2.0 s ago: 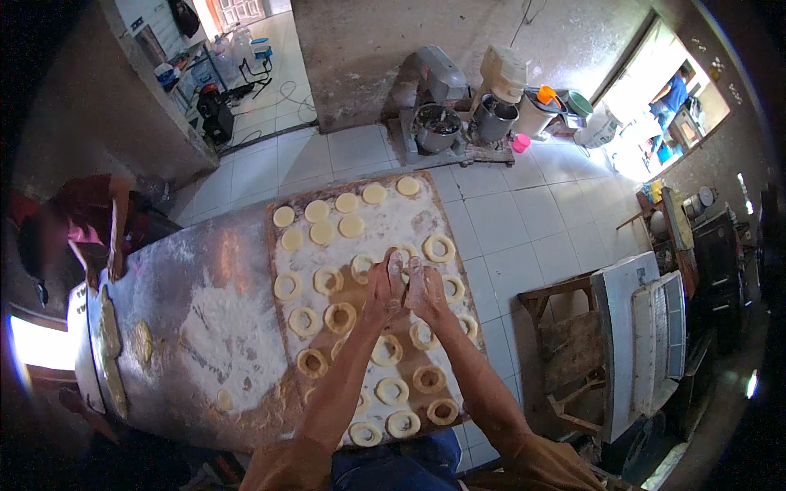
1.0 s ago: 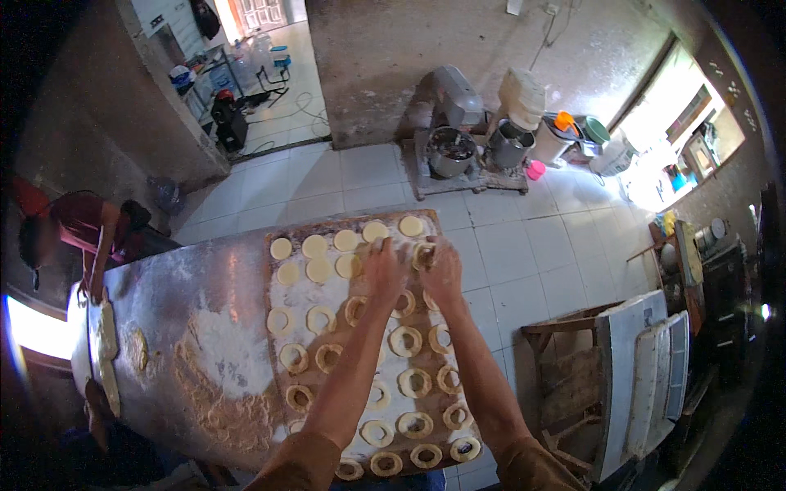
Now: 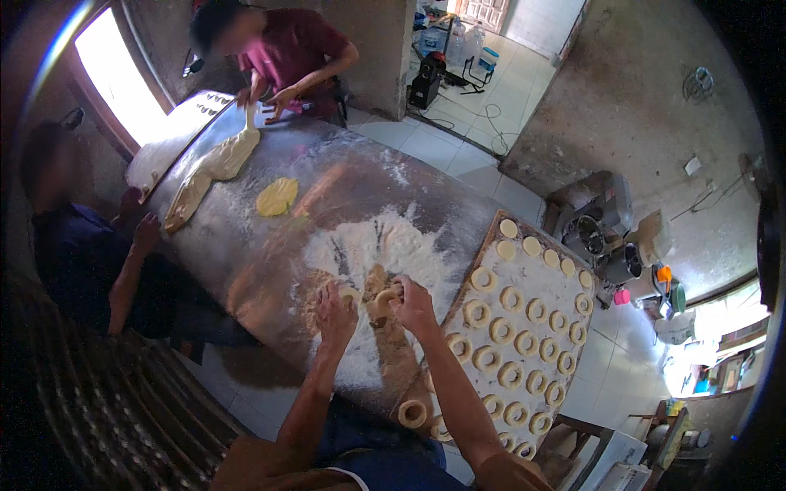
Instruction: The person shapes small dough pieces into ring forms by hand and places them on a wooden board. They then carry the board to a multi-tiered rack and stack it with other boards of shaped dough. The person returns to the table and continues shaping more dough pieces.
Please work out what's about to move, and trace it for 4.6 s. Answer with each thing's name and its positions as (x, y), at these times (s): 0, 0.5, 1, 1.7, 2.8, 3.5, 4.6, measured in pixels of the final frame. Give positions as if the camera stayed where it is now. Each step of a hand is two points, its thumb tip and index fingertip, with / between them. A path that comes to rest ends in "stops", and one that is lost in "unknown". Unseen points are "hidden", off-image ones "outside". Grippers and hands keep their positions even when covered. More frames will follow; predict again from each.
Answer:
dough piece: (386, 301) (382, 309) (376, 323) (441, 333) (570, 300) (564, 293) (564, 293)
dough piece: (339, 313) (339, 313) (339, 313) (339, 313) (339, 313) (339, 313) (396, 315)
left hand: (353, 300)/(342, 286) (377, 312)/(382, 306) (372, 328)/(372, 307) (429, 309)/(434, 324) (555, 280)/(551, 280) (528, 305)/(526, 289) (388, 317)/(388, 306)
right hand: (398, 300)/(402, 288) (388, 317)/(403, 301) (402, 306)/(391, 307) (463, 319)/(444, 330) (567, 302)/(569, 300) (554, 317)/(558, 308) (397, 320)/(409, 305)

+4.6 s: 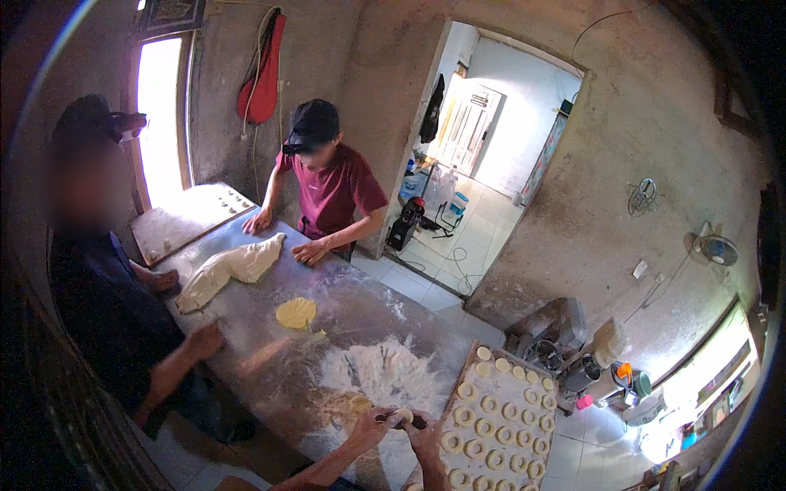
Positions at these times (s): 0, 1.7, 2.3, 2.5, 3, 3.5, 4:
dough piece: (403, 416) (498, 417) (511, 390) stops
dough piece: (483, 369) (483, 369) (483, 369) (483, 369) (475, 368) (381, 386) (373, 398)
left hand: (395, 418)/(394, 411) (488, 404)/(486, 411) (499, 386)/(493, 374) (500, 388)/(492, 374) (334, 442)/(328, 439) (366, 405)/(361, 400) (375, 397)/(375, 392)
right hand: (400, 422)/(409, 411) (500, 417)/(494, 424) (513, 403)/(522, 392) (503, 399)/(507, 389) (462, 371)/(468, 369) (387, 391)/(395, 387) (377, 404)/(387, 393)

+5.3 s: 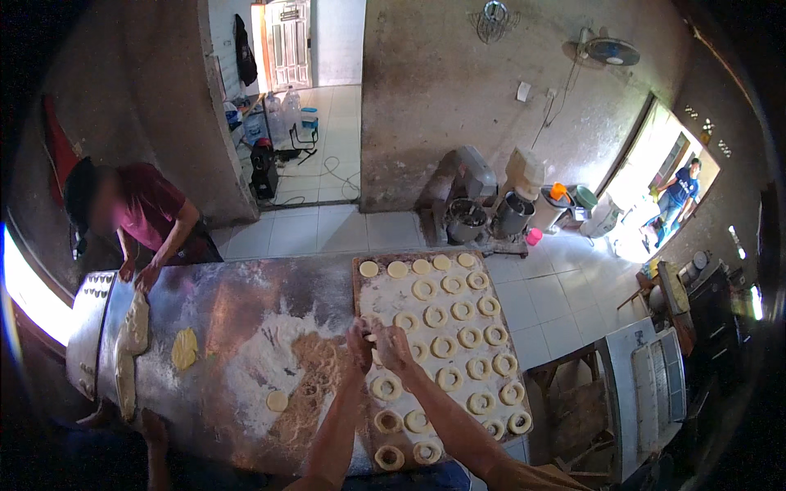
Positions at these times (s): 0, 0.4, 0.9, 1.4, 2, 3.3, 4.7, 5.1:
dough piece: (371, 338) (402, 311) (400, 294) stops
dough piece: (397, 269) (397, 269) (397, 269) (396, 263) (257, 413) stops
dough piece: (421, 266) (421, 266) (421, 266) (425, 261) (288, 372) (270, 379) (369, 297) (371, 295)
left hand: (363, 329)/(369, 332) (377, 302)/(387, 306) (385, 295)/(378, 289) (404, 268)/(401, 265) (266, 407)/(252, 401) (259, 364)/(269, 371) (362, 298)/(355, 290) (368, 268)/(367, 267)
right hand: (377, 324)/(374, 344) (405, 298)/(400, 311) (417, 279)/(422, 261) (426, 267)/(426, 259) (290, 373)/(291, 361) (277, 357)/(282, 374) (428, 270)/(433, 255) (437, 268)/(440, 260)

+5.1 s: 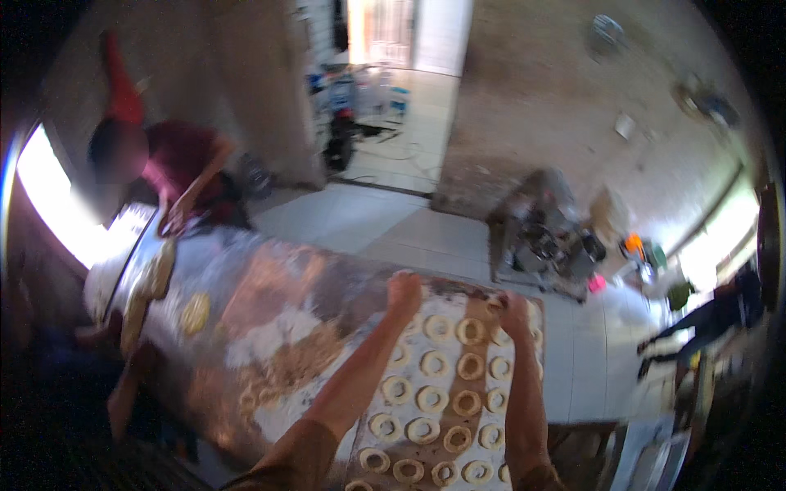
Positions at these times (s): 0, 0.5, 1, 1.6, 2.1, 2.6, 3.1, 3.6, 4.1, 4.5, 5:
dough piece: (403, 280) (258, 370) (246, 378) stops
dough piece: (496, 302) (287, 360) (249, 380) (229, 391) (277, 389) (360, 377) (408, 339) (419, 291) stops
dough piece: (526, 309) (526, 309) (526, 309) (526, 309) (526, 309) (526, 309) (526, 309) (526, 309) (523, 306) (385, 333) (282, 377)
left hand: (416, 284)/(416, 282) (271, 369)/(261, 359) (256, 379)/(258, 368) (232, 394)/(232, 372) (272, 365)/(283, 380) (347, 349)/(360, 360) (390, 317)/(398, 329) (402, 275)/(396, 274) (409, 291)/(406, 279) (328, 397)/(323, 392) (277, 384)/(277, 373)
right hand: (492, 307)/(497, 299) (302, 364)/(304, 349) (273, 382)/(278, 372) (252, 374)/(252, 369) (296, 368)/(288, 386) (383, 356)/(366, 377) (417, 323)/(407, 331) (424, 296)/(439, 284) (521, 312)/(529, 303) (394, 336)/(394, 325) (303, 372)/(308, 365)

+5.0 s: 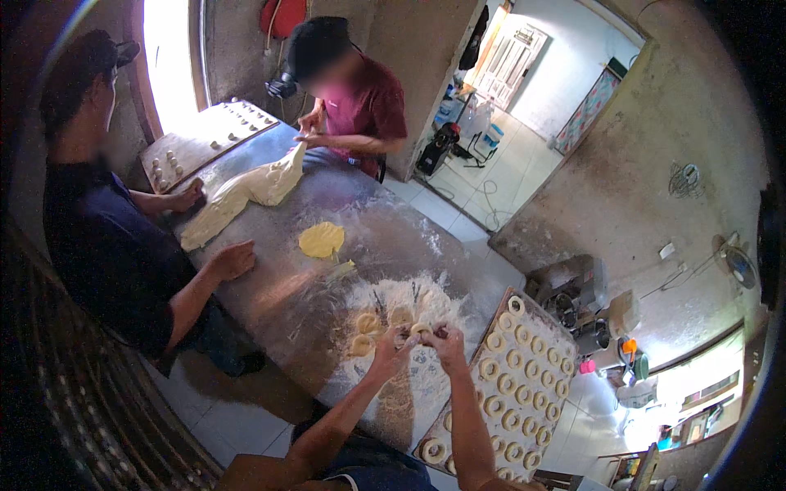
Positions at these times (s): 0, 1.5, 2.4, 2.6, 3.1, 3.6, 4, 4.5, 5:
dough piece: hidden hidden hidden hidden hidden (367, 340) (414, 353) (400, 346) (423, 342)
dough piece: (421, 331) (433, 347) (525, 333) (535, 314) stops
left hand: (410, 337)/(408, 327) (416, 324)/(425, 335) (516, 313)/(516, 321) (527, 299)/(520, 298) (521, 318)/(519, 306) (374, 352)/(370, 334) (412, 354)/(409, 344) (397, 349)/(400, 331) (417, 329)/(421, 330)
right hand: (424, 334)/(429, 329) (451, 335)/(425, 347) (529, 326)/(521, 334) (535, 319)/(537, 317) (536, 347)/(541, 337) (475, 379)/(474, 374) (421, 355)/(421, 347) (406, 347)/(410, 330) (441, 325)/(419, 348)

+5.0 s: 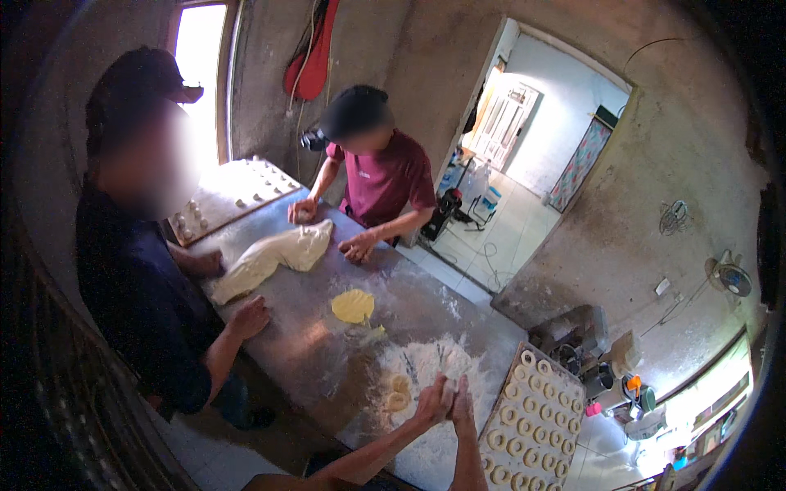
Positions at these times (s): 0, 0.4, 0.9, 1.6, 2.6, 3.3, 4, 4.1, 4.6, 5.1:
dough piece: (452, 395) (483, 400) (522, 397) (560, 378) stops
dough piece: (399, 383) (399, 383) (399, 383) (399, 383) (399, 383) (426, 393) (448, 403) (458, 405) (509, 421) (557, 402)
left hand: (444, 384)/(447, 385) (474, 381)/(478, 393) (515, 388)/(517, 389) (547, 375)/(545, 366) (379, 384)/(374, 380) (423, 394)/(420, 387) (438, 390)/(440, 387) (453, 393)/(452, 391) (504, 405)/(503, 403) (558, 387)/(557, 394)
right hand: (467, 379)/(448, 401) (499, 389)/(484, 399) (530, 390)/(521, 390) (558, 391)/(565, 385) (480, 435)/(479, 431) (428, 399)/(434, 387) (475, 391)/(454, 399) (480, 392)/(460, 395) (525, 413)/(515, 416) (572, 397)/(561, 404)

